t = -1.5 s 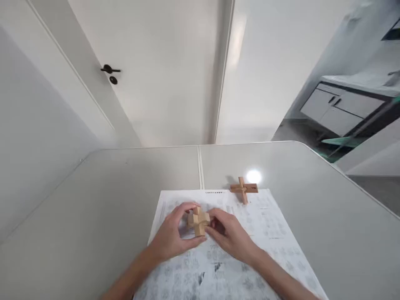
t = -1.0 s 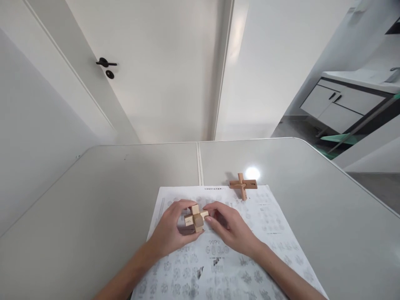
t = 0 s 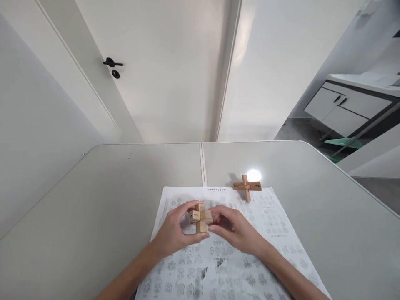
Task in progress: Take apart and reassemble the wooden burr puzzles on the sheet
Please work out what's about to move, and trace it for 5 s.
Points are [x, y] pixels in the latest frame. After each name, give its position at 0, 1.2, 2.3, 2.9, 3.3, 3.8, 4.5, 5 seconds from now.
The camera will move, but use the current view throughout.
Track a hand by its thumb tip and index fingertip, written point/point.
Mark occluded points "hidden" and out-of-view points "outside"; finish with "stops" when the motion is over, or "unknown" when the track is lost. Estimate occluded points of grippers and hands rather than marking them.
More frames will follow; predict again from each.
light wooden burr puzzle: [201, 218] [198, 213] [204, 228] [203, 226] [201, 223] [203, 219] [203, 220] [205, 224]
left hand: [207, 234]/[202, 206] [203, 226]/[201, 202] [212, 252]/[210, 215] [214, 253]/[208, 215] [213, 244]/[203, 215] [205, 226]/[208, 216] [201, 224]/[210, 215] [204, 226]/[208, 217]
right hand: [209, 226]/[205, 222] [213, 214]/[209, 208] [208, 232]/[207, 237] [206, 229]/[215, 229] [207, 226]/[210, 224] [213, 219]/[212, 215] [209, 229]/[210, 214] [205, 243]/[204, 211]

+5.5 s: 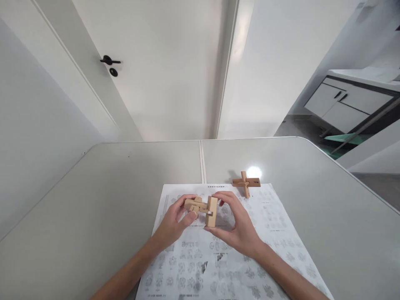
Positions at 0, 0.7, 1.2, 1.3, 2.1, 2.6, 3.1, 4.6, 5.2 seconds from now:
light wooden burr puzzle: [203, 209] [197, 208] [201, 208] [202, 210] [202, 209] [204, 216] [200, 217] [165, 189] [166, 189]
left hand: [197, 211]/[198, 201] [201, 217]/[196, 196] [206, 226]/[201, 199] [207, 229]/[202, 200] [197, 220]/[196, 199] [200, 230]/[203, 207] [206, 234]/[205, 202] [174, 190]/[166, 180] [182, 195]/[182, 189]
right hand: [206, 226]/[211, 198] [201, 232]/[203, 206] [213, 211]/[207, 203] [213, 210]/[207, 205] [220, 201]/[214, 202] [216, 204]/[213, 205] [213, 212]/[205, 211] [212, 215]/[204, 211] [226, 192]/[228, 193]

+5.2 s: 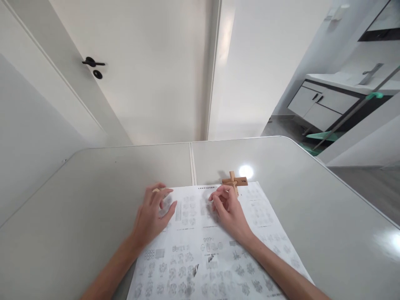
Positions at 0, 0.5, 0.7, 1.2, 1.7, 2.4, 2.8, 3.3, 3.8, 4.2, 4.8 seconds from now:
dark wooden cross puzzle: [234, 182] [234, 182] [234, 180] [211, 190] [193, 223] [191, 221] [190, 222] [190, 222] [189, 226] [189, 230] [188, 224]
left hand: [172, 201]/[172, 194] [176, 207]/[181, 205] [177, 208]/[182, 207] [180, 210]/[184, 210] [200, 254]/[199, 210] [202, 247]/[193, 205] [201, 244]/[191, 205] [200, 246]/[191, 204] [202, 252]/[191, 207] [203, 254]/[193, 208] [202, 242]/[191, 204]
right hand: [215, 195]/[218, 195] [220, 192]/[226, 181] [222, 192]/[226, 183] [217, 193]/[221, 208] [201, 230]/[218, 231] [199, 226]/[197, 218] [199, 223]/[194, 217] [199, 224]/[196, 219] [200, 228]/[196, 222] [200, 229]/[196, 224] [205, 222]/[199, 224]

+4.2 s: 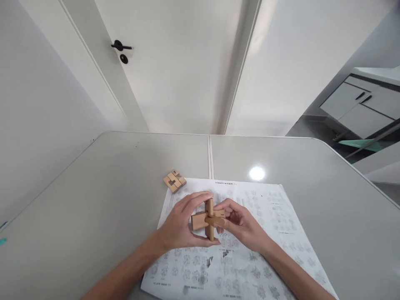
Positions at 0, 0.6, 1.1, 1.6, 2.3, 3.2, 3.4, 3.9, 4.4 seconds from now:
dark wooden cross puzzle: [209, 219] [207, 213] [206, 215] [210, 218] [201, 202] [202, 211] [204, 210] [207, 211] [219, 208]
left hand: [219, 245]/[213, 198] [217, 233]/[211, 194] [215, 233]/[211, 194] [213, 222]/[214, 196] [208, 211]/[196, 180] [212, 220]/[205, 184] [211, 219]/[209, 190] [201, 207]/[215, 198] [197, 197]/[198, 197]
right hand: [218, 220]/[213, 215] [223, 215]/[217, 215] [219, 221]/[216, 221] [207, 239]/[215, 196] [217, 216]/[219, 192] [219, 219]/[212, 219] [219, 219]/[213, 219] [223, 212]/[219, 212] [232, 198]/[226, 199]

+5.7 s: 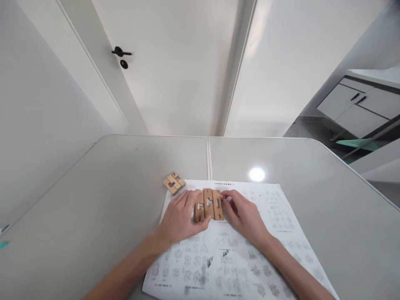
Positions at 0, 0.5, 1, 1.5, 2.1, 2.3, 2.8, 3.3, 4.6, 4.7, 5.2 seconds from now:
dark wooden cross puzzle: [209, 206] [204, 210] [202, 210] [197, 211] [189, 209] stops
left hand: [206, 215]/[204, 194] [210, 223]/[209, 192] [207, 215]/[209, 193] [206, 222]/[208, 200] [168, 176]/[172, 173] [174, 177]/[171, 173] [183, 185]/[175, 174] [181, 184]/[173, 174] stops
right hand: [226, 201]/[221, 199] [224, 209]/[210, 204] [222, 210]/[211, 204] [217, 217]/[208, 215] [222, 211]/[212, 211] stops

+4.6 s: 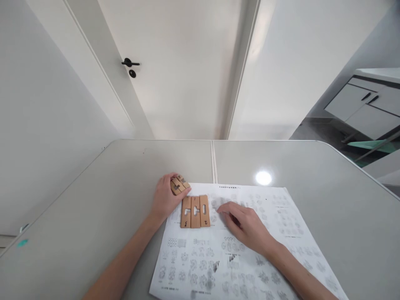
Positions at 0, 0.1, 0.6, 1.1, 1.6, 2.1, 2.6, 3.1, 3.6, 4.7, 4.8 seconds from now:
light wooden burr puzzle: [179, 185] [179, 185] [179, 184] [179, 184] [181, 185] [179, 185] [178, 184] [213, 216] [228, 201] [225, 206] [222, 211]
dark wooden cross puzzle: [195, 212] [195, 212] [195, 212] [195, 212] [195, 212] [195, 212] [195, 212] [194, 209] [192, 205] [185, 196] [184, 197]
left hand: [187, 188]/[178, 177] [187, 188]/[178, 177] [187, 187]/[177, 176] [187, 187]/[179, 177] [188, 189]/[181, 177] [186, 188]/[179, 178] [186, 187]/[177, 176] [222, 228]/[217, 202] [217, 223]/[217, 196] [214, 217]/[210, 191] [217, 224]/[214, 193]
right hand: [227, 214]/[218, 215] [227, 214]/[219, 215] [227, 214]/[219, 215] [227, 214]/[219, 215] [227, 214]/[219, 215] [226, 214]/[218, 215] [226, 214]/[218, 214] [234, 199]/[213, 205] [239, 186]/[220, 192] [235, 192]/[217, 192] [230, 200]/[214, 194]

